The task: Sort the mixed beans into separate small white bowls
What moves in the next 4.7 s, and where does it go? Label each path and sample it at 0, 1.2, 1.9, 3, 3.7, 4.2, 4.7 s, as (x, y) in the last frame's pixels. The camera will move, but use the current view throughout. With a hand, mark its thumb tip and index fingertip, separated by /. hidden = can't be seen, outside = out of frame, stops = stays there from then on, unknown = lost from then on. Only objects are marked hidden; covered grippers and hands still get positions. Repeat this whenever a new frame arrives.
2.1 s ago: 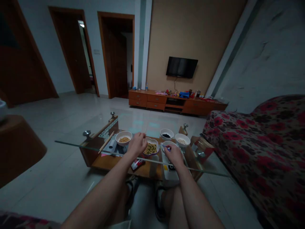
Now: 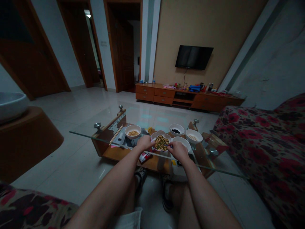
small blue-handled spoon: (169, 145) (169, 145) (186, 144) (170, 148) stops
left hand: (153, 142)/(150, 143) (154, 142)/(150, 143) (153, 142)/(150, 143) (152, 146)/(151, 150) stops
right hand: (168, 147)/(168, 146) (169, 146)/(168, 146) (186, 143)/(185, 142) (169, 149)/(168, 148) (168, 149)/(168, 149) (168, 149)/(168, 151) (169, 146)/(168, 147)

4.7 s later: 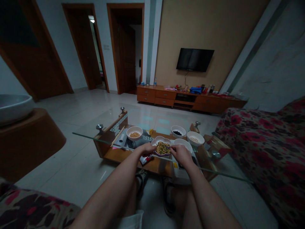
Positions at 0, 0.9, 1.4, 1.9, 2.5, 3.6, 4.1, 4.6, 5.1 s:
small blue-handled spoon: (171, 149) (186, 146) (187, 147) (185, 146) (171, 149) (171, 149) (171, 148) (186, 146) (185, 146)
right hand: (170, 148)/(169, 149) (186, 145)/(186, 144) (187, 145)/(186, 144) (184, 144)/(184, 144) (171, 150)/(171, 150) (170, 150)/(170, 150) (170, 148)/(170, 148) (185, 144)/(184, 144) (184, 144)/(184, 145)

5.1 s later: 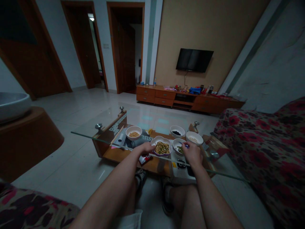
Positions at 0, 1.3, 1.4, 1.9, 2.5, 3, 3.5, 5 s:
small blue-handled spoon: (184, 146) (178, 147) (177, 147) (177, 147) (174, 148) (172, 149) (172, 149) (170, 149)
right hand: (184, 144)/(183, 144) (177, 145)/(177, 147) (177, 146)/(176, 147) (176, 146)/(176, 147) (173, 148)/(173, 149) (172, 149)/(172, 149) (172, 149)/(171, 150) (170, 150)/(170, 151)

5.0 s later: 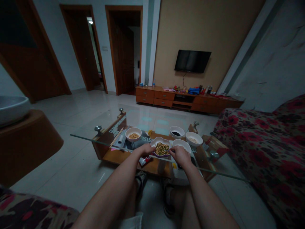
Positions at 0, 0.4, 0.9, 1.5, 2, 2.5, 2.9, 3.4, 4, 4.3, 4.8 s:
small blue-handled spoon: (170, 150) (170, 150) (170, 149) (183, 146) (174, 147) (171, 149) stops
right hand: (170, 151)/(170, 151) (170, 151)/(170, 151) (170, 149)/(170, 150) (182, 144)/(182, 144) (173, 147)/(172, 147) (171, 150)/(171, 150) stops

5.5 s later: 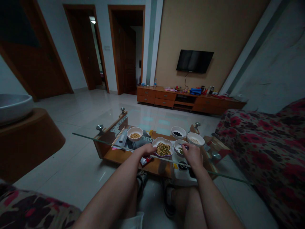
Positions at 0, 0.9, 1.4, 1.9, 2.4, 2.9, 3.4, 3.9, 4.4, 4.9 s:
small blue-handled spoon: (184, 148) (178, 147) (175, 148) (174, 148) (173, 151) (171, 150) (171, 151) (170, 151) (176, 146) (188, 144)
right hand: (183, 145)/(182, 146) (177, 146)/(177, 147) (173, 148)/(173, 149) (173, 148)/(173, 149) (172, 151)/(171, 152) (170, 151)/(170, 152) (171, 152)/(170, 152) (170, 151)/(170, 151) (175, 145)/(175, 146) (188, 143)/(185, 141)

